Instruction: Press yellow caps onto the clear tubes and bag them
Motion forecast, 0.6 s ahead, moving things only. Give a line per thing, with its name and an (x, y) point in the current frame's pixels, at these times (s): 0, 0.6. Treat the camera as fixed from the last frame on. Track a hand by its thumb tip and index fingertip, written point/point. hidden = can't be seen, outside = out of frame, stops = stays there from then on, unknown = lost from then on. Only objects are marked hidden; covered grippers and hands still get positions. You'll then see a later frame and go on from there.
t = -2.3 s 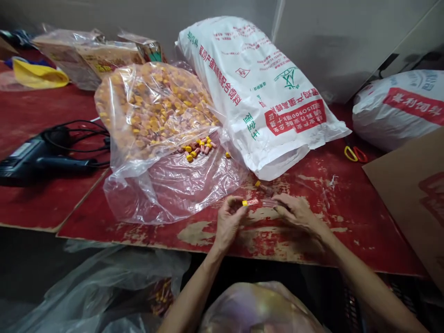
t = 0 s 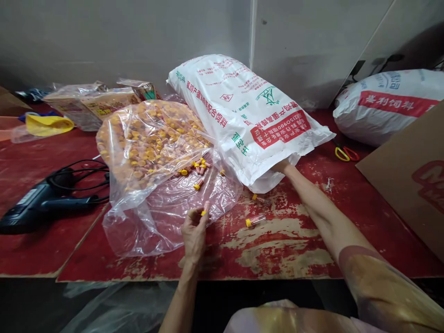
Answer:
yellow cap with pink stem: (203, 213) (257, 235)
left hand: (209, 211)/(204, 210) (259, 238)/(251, 230)
right hand: (268, 162)/(266, 157) (275, 223)/(278, 216)

